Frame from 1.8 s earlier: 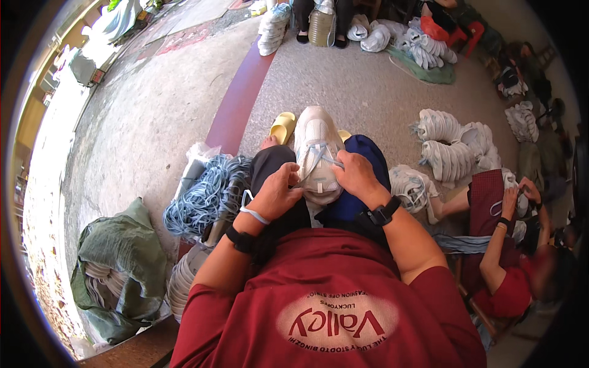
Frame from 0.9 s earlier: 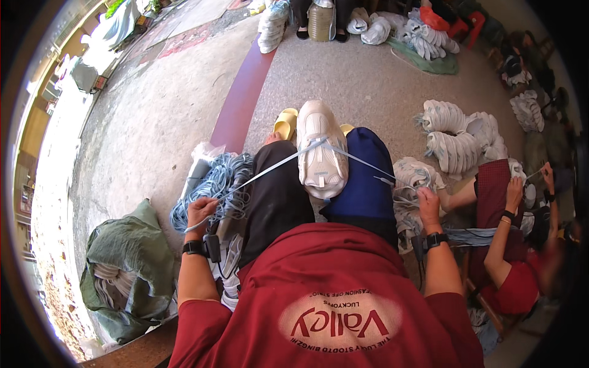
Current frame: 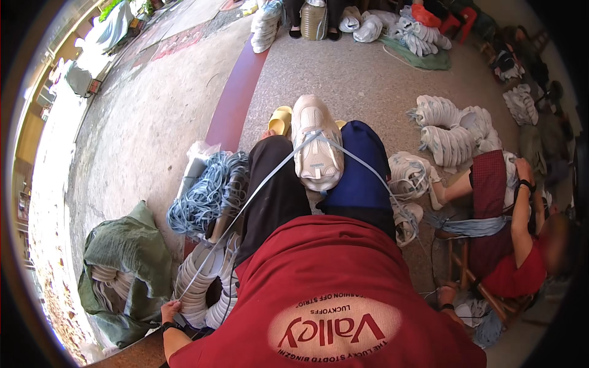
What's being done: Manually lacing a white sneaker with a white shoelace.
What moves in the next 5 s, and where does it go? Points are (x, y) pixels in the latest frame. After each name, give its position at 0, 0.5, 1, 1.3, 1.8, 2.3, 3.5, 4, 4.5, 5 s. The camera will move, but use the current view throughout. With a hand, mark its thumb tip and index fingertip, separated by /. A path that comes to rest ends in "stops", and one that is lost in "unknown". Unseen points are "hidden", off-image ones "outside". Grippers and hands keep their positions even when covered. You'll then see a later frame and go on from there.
light blue shoelace: (319, 134) (318, 136) (320, 135) (314, 136) (314, 137) (312, 137) (306, 137) (302, 137) (317, 133) (333, 133)
left hand: (179, 302)/(180, 302) (199, 275)/(202, 281) (302, 165)/(297, 172) (297, 148)/(290, 153) (297, 148)/(292, 152) (296, 137)/(298, 142) (307, 148)/(299, 146) (300, 144)/(300, 142) (311, 144)/(308, 142) (311, 146)/(309, 146)
right hand: (440, 287)/(438, 291) (410, 229)/(411, 232) (340, 137)/(340, 138) (331, 132)/(332, 133) (330, 136)/(330, 137) (327, 143)/(331, 139) (314, 141)/(314, 142) (308, 144)/(310, 141) (347, 204)/(351, 201) (379, 153)/(379, 161)

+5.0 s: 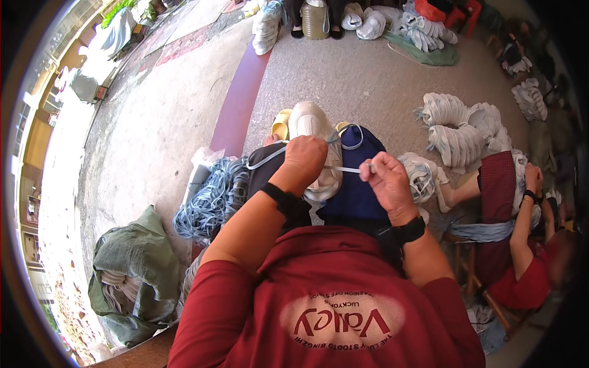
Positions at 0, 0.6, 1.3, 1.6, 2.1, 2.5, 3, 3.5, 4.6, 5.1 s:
light blue shoelace: (333, 140) (319, 146) (315, 148) (315, 145) (314, 145) (317, 146) (314, 145) (315, 146) (318, 146) (319, 142)
left hand: (311, 153)/(309, 153) (212, 221)/(211, 219) (295, 135)/(297, 143) (292, 144)/(288, 142) (287, 139)/(286, 139) (294, 146)/(290, 153) (289, 148)/(283, 152) (253, 175)/(251, 175) (219, 210)/(219, 211) (200, 283)/(200, 284)
right hand: (381, 162)/(380, 170) (421, 202)/(423, 201) (331, 148)/(339, 152) (339, 147)/(344, 148) (338, 151)/(342, 151) (335, 146)/(341, 154) (352, 147)/(354, 142) (408, 160)/(410, 157) (418, 181)/(418, 179) (442, 264)/(441, 268)

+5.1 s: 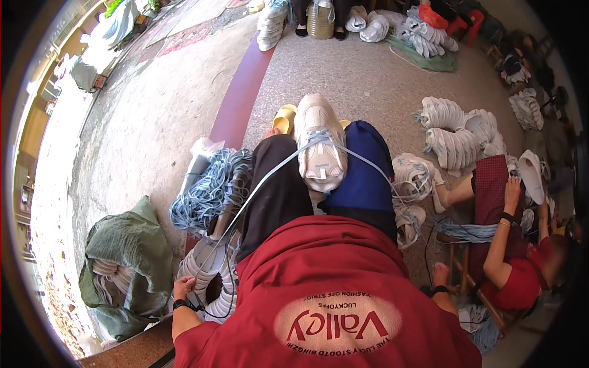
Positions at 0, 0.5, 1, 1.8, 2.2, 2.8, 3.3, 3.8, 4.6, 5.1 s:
light blue shoelace: (319, 138) (320, 140) (320, 139) (320, 139) (320, 138) (315, 136) (311, 137) (306, 137) (333, 138) (311, 152)
white sneaker: (320, 144) (320, 144) (320, 144) (320, 145) (320, 145) (319, 143) (321, 142) (319, 143) (308, 149) (311, 153)
left hand: (194, 277)/(193, 278) (218, 256)/(215, 261) (289, 184)/(285, 185) (301, 147)/(297, 149) (300, 141)/(302, 145) (306, 141)/(299, 142) (312, 154)/(305, 152) (301, 152)/(302, 150) (327, 150)/(323, 151) (175, 239)/(169, 240)
right hand: (436, 262)/(435, 267) (421, 281)/(422, 279) (362, 187)/(367, 184) (334, 138)/(343, 140) (336, 148)/(339, 144) (322, 148)/(323, 150) (315, 147)/(316, 145) (310, 154)/(312, 149) (345, 165)/(346, 169) (451, 217)/(453, 221)

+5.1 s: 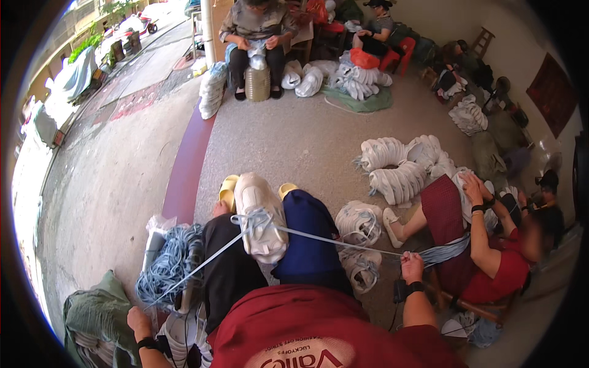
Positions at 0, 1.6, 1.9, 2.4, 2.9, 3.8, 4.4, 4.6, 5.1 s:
light blue shoelace: (259, 222) (263, 214) stops
left hand: (145, 309)/(140, 310) (250, 218)/(245, 213) (239, 210)/(240, 211) (248, 216)/(244, 226) (230, 218)/(224, 224) (197, 258)/(195, 253) (172, 325)/(171, 324) (170, 336)/(169, 335) (182, 301)/(183, 307)
right hand: (409, 252)/(412, 255) (280, 214)/(283, 221) (286, 216)/(292, 225) (284, 218)/(291, 228) (313, 207)/(313, 202) (369, 234)/(370, 235) (406, 296)/(404, 301) (403, 296)/(402, 299) (368, 268)/(370, 267)

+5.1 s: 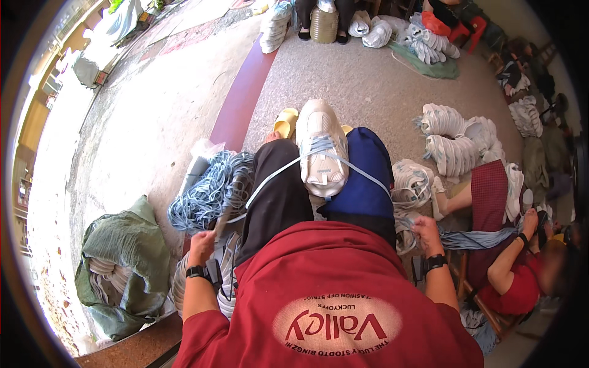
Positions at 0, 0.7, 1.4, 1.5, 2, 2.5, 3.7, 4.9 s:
left hand: (215, 233)/(215, 239) (306, 160)/(301, 158) (304, 158)/(298, 157) (304, 158)/(298, 157) (304, 157)/(299, 156) (303, 153)/(300, 155) (306, 157)/(301, 156) (306, 161)/(305, 160)
right hand: (410, 228)/(412, 228) (363, 147)/(366, 148) (339, 148)/(346, 150) (339, 149)/(345, 150) (335, 156)/(338, 151) (341, 156)/(341, 154) (322, 157)/(315, 152) (343, 155)/(342, 154)

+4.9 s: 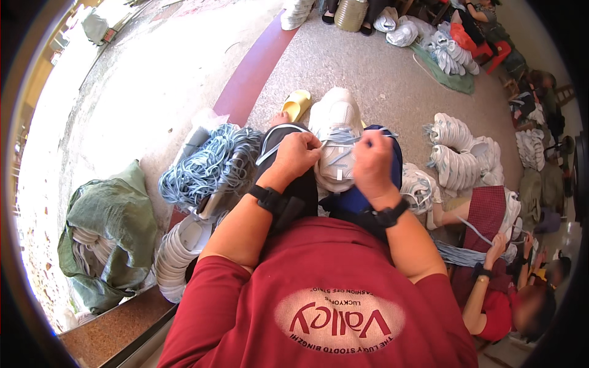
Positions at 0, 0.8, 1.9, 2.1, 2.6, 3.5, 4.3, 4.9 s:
light blue shoelace: (339, 138) (337, 136) (343, 138) (348, 137) (364, 137) (338, 137) stops
left hand: (318, 150)/(317, 149) (322, 151)/(321, 149) (323, 151)/(322, 151) (334, 150)/(335, 148) (355, 146)/(353, 146) (375, 227)/(376, 224) (337, 179)/(335, 178) (326, 147)/(323, 146)
right hand: (359, 151)/(359, 151) (342, 160)/(340, 157) (369, 164)/(366, 166) (369, 163)/(367, 164) (374, 157)/(371, 158) (352, 154)/(351, 156) (346, 150)/(345, 149) (348, 165)/(348, 153)

